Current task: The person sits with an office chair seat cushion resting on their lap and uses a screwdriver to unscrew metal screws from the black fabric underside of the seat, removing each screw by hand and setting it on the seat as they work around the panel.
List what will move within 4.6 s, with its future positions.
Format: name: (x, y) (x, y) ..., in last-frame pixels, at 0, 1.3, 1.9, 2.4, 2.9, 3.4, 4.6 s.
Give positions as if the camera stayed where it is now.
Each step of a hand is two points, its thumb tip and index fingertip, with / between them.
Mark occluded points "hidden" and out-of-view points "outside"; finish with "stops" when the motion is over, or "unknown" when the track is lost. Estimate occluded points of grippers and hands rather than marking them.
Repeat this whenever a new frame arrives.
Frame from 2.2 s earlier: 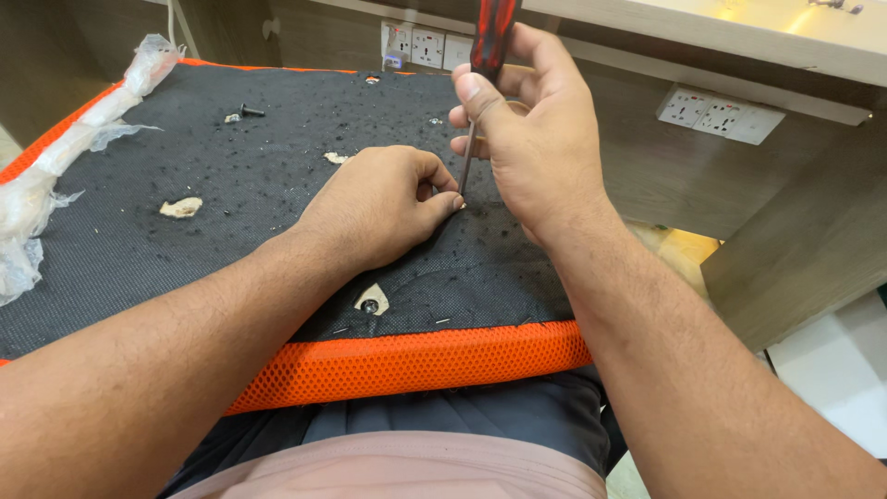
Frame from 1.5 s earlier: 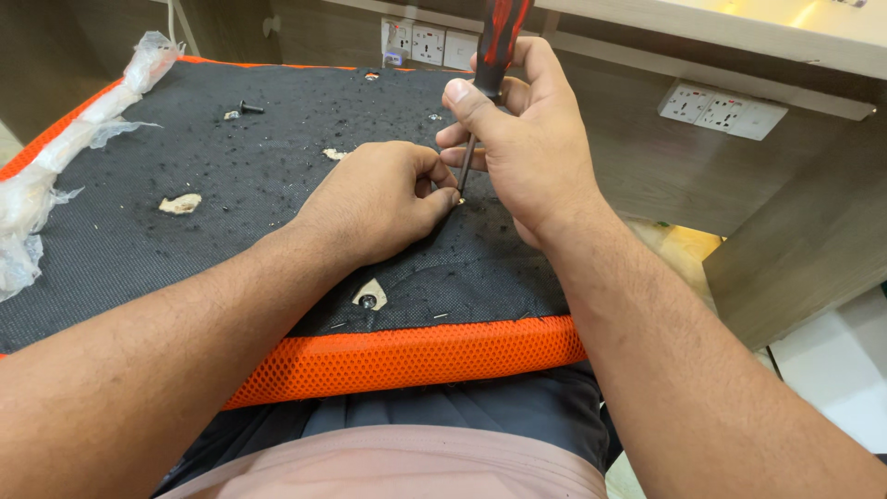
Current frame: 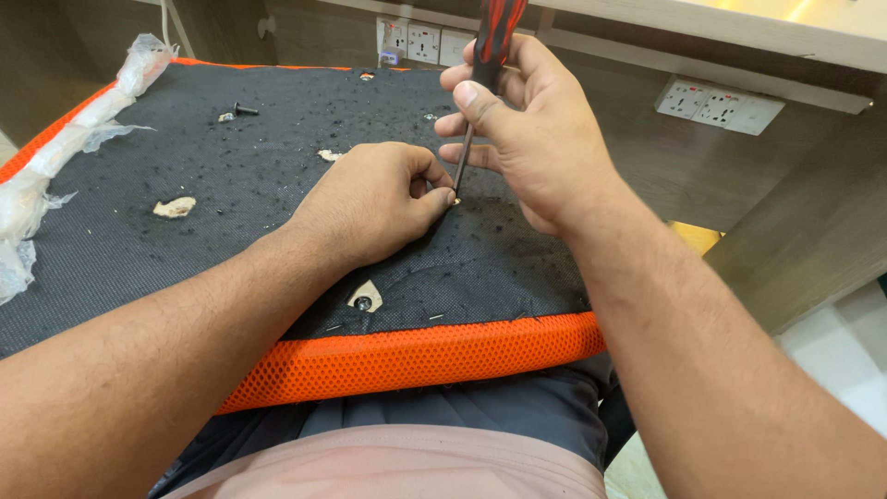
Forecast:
red and black screwdriver: (484, 83) (509, 97) (424, 51) (459, 87) (438, 91) (423, 95) (374, 68)
orange and black seat cushion: (294, 205) (294, 205) (377, 218) (392, 217) (397, 218) (392, 218) (421, 217)
black metal screw: (453, 195) (237, 186) (284, 194) (326, 200) (309, 190) (274, 206) (289, 211)
left hand: (445, 201)/(437, 196) (278, 200)/(276, 190) (336, 181)/(331, 184) (372, 212)/(354, 213) (316, 206)/(325, 185) (274, 199)/(284, 177) (278, 214)/(306, 183)
right hand: (460, 85)/(464, 50) (476, 117)/(476, 105) (398, 72)/(398, 57) (431, 110)/(433, 103) (419, 115)/(423, 109) (406, 114)/(405, 121) (360, 81)/(346, 75)

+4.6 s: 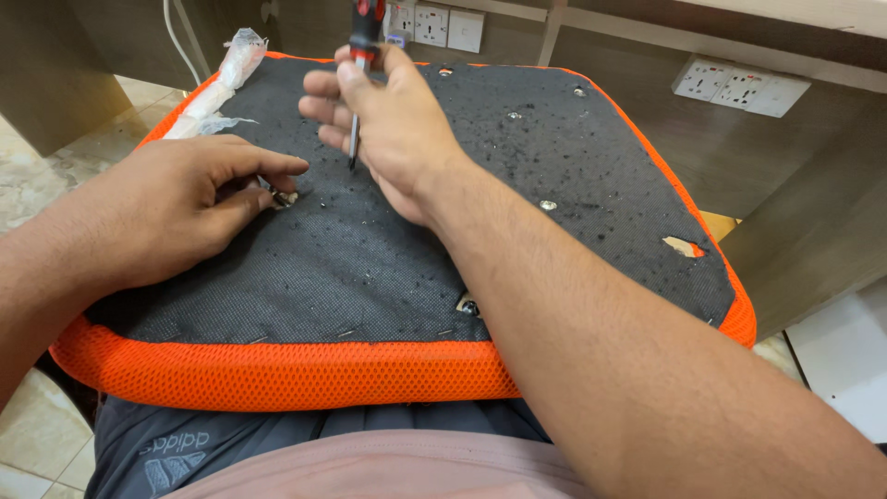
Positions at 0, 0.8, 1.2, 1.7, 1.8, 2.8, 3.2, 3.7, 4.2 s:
red and black screwdriver: (363, 47) (320, 75) (304, 62) (252, 83) (257, 89) (276, 86) (241, 83) (240, 80) (253, 79)
black metal screw: (279, 197) (252, 203) hidden hidden hidden hidden hidden hidden (285, 203)
left hand: (267, 200)/(296, 168) (288, 216)/(295, 200) (286, 208)/(259, 197) (282, 205)/(251, 203) (282, 206)/(257, 200) (283, 206)/(262, 199) (283, 205)/(262, 199) (285, 205)/(260, 199) (244, 208)/(208, 214)
right hand: (348, 61)/(335, 55) (316, 106)/(314, 84) (300, 107)/(305, 106) (241, 118)/(243, 115) (246, 130)/(246, 124) (252, 137)/(278, 138) (261, 133)/(242, 126) (252, 138)/(242, 131) (261, 131)/(249, 128)

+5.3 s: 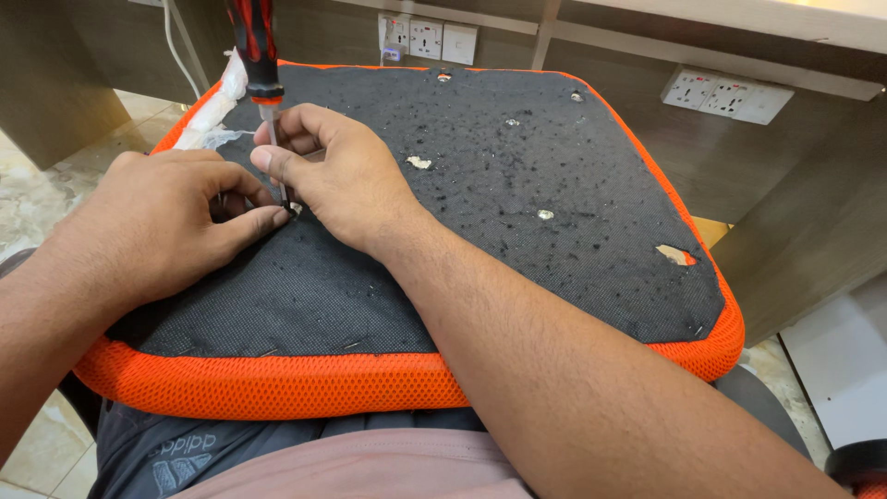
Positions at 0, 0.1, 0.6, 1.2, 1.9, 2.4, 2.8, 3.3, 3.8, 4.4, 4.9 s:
red and black screwdriver: (265, 89) (261, 89) (258, 92) (270, 87) (248, 91) (258, 92) (266, 91) (239, 96) (261, 98) (284, 95) (294, 94)
right hand: (259, 154)/(261, 140) (262, 145)/(254, 138) (251, 149)/(254, 139) (272, 136)/(256, 138) (268, 145)/(252, 138) (259, 144)/(248, 133) (265, 150)/(273, 142) (252, 156)/(254, 149) (257, 160)/(271, 155) (268, 135)/(255, 135) (274, 129)/(257, 128)

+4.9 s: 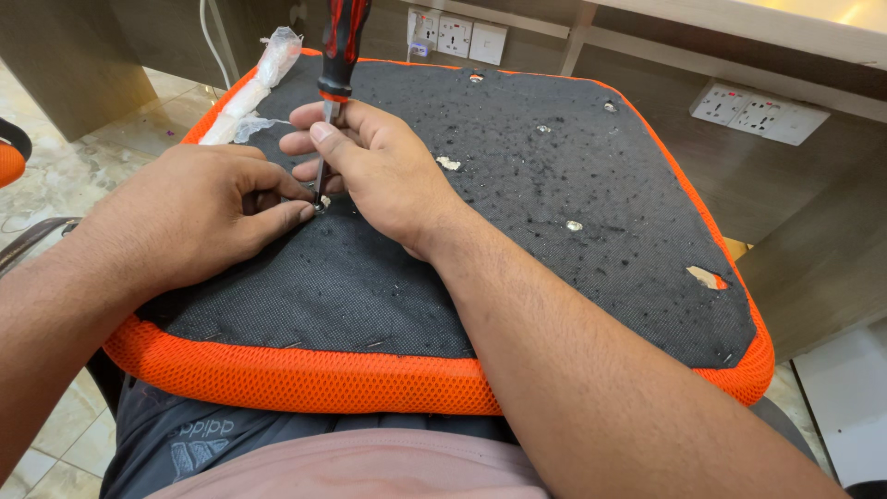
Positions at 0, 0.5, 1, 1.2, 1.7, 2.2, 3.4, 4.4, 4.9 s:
red and black screwdriver: (334, 86) (323, 83) (331, 83) (308, 85) (299, 87) (298, 85) (321, 84) (321, 85) (331, 86)
right hand: (312, 120)/(295, 118) (317, 125)/(295, 128) (308, 129)/(313, 132) (305, 132)/(289, 128) (297, 134)/(284, 133) (301, 137)/(296, 134) (311, 126)/(296, 124) (311, 130)/(312, 139) (311, 130)/(322, 141)

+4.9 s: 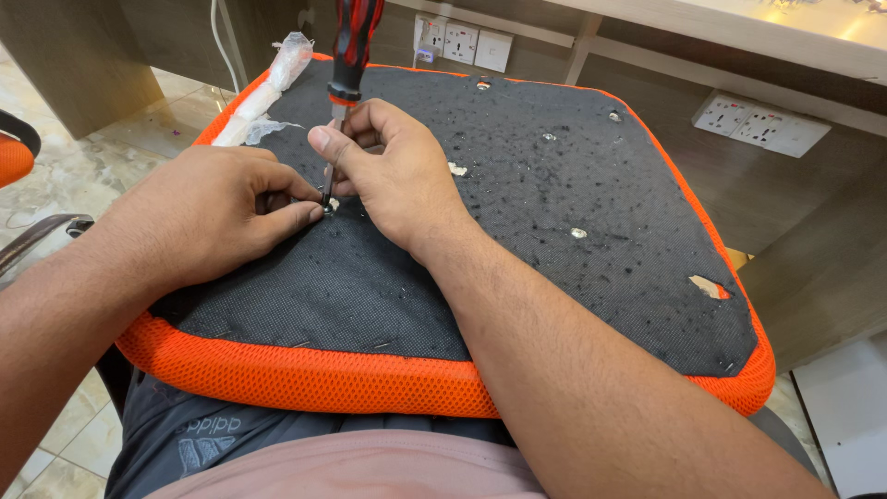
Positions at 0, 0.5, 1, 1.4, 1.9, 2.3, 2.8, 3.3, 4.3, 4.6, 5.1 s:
red and black screwdriver: (344, 90) (326, 89) (321, 90) (317, 93) (330, 81) (317, 68) (317, 66) (371, 55) (484, 93) (469, 101) (412, 106)
black metal screw: (326, 208) (326, 208) (326, 212) (326, 209) hidden hidden hidden (286, 280) stops
black metal screw: (373, 113) (373, 113) (373, 113) (373, 113) (373, 113) (373, 113) (373, 113) (373, 113) (373, 113) (378, 122) (365, 138)
left hand: (318, 219)/(304, 209) (318, 219)/(307, 209) (318, 221)/(305, 211) (319, 219)/(303, 208) (330, 212)/(302, 206) (336, 212)/(308, 206) (333, 213)/(294, 211) (303, 218)/(306, 198) (327, 158)/(321, 128) (356, 133)/(345, 124) (344, 155)/(338, 143)
right hand: (323, 133)/(333, 144) (314, 145)/(324, 148) (315, 143)/(320, 144) (310, 142)/(299, 128) (317, 116)/(334, 81) (315, 75)/(297, 64) (309, 65)/(286, 63) (342, 50)/(356, 50) (460, 90)/(456, 108) (448, 103)/(450, 108) (384, 106)/(399, 109)

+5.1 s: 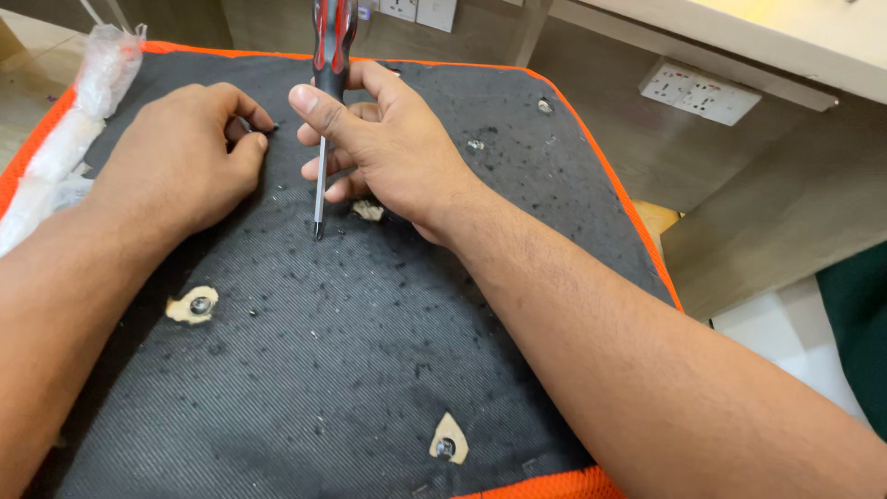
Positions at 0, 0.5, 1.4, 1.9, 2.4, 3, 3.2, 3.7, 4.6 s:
red and black screwdriver: (328, 86) (252, 20) (328, 22) (418, 28) (481, 50) (544, 90) (552, 91) (610, 82) (666, 111)
black metal screw: (266, 129) (260, 137) (231, 111) (205, 124) (222, 123) (407, 132) hidden hidden hidden
left hand: (258, 141)/(251, 128) (263, 153)/(238, 151) (229, 117)/(242, 108) (223, 135)/(219, 135) (247, 122)/(251, 120) (421, 139)/(405, 134) (426, 138)/(411, 134) (432, 141)/(438, 133) (478, 193)/(493, 176)
right hand: (292, 87)/(316, 89) (219, 17)/(242, 0) (308, 10)/(314, 14) (402, 25)/(404, 27) (469, 47)/(463, 59) (535, 77)/(523, 96) (545, 79)/(532, 98) (598, 73)/(586, 84) (649, 106)/(641, 104)

